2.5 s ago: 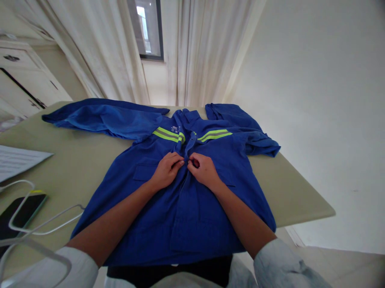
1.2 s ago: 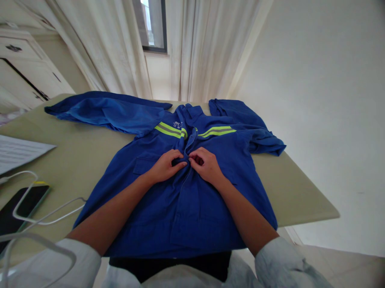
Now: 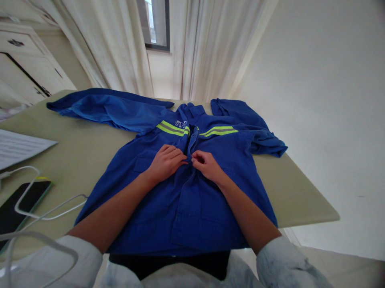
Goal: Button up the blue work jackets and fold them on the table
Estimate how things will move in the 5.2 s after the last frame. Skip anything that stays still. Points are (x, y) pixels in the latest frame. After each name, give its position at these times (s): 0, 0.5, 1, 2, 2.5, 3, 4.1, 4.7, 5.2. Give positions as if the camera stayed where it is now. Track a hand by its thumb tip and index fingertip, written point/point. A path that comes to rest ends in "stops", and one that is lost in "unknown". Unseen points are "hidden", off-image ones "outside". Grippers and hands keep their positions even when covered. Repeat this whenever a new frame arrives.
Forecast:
left hand: (187, 161)/(186, 159) (185, 161)/(186, 160) (184, 162)/(188, 161) (186, 163)/(188, 164) (184, 164)/(191, 166) (187, 162)/(192, 158) (187, 160)/(187, 158) (187, 161)/(190, 156) (187, 161)/(191, 156)

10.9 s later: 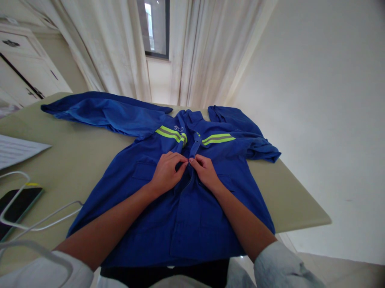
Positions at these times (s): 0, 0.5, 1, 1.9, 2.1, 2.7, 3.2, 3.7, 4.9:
left hand: (186, 162)/(187, 163) (178, 153)/(178, 154) (186, 170)/(183, 165) (184, 161)/(187, 152) (184, 162)/(183, 157) (182, 161)/(182, 162) (182, 164)/(182, 165) (181, 164)/(184, 166) (181, 162)/(182, 161)
right hand: (190, 159)/(197, 167) (208, 149)/(212, 158) (182, 189)/(188, 186) (188, 157)/(187, 157) (188, 158)/(188, 158) (191, 159)/(189, 158) (187, 160)/(185, 158) (187, 162)/(188, 160) (189, 162)/(188, 162)

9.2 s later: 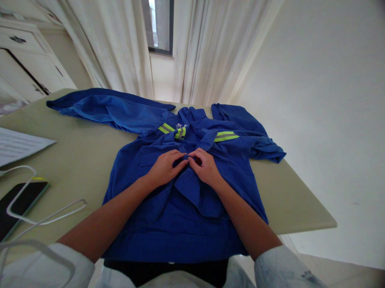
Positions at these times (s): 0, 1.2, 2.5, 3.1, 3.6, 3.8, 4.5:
blue work jacket with reflective stripes: (186, 163) (201, 183) (195, 170) (195, 161) (194, 170) stops
left hand: (187, 161)/(189, 158) (159, 192)/(177, 179) (188, 121)/(184, 118) (184, 110)/(184, 111) (175, 128)/(182, 130) (185, 128)/(186, 122) (189, 145)/(188, 133)
right hand: (189, 158)/(186, 159) (262, 210)/(241, 202) (199, 123)/(199, 119) (206, 115)/(203, 111) (208, 127)/(203, 125) (191, 131)/(191, 123) (189, 152)/(193, 140)

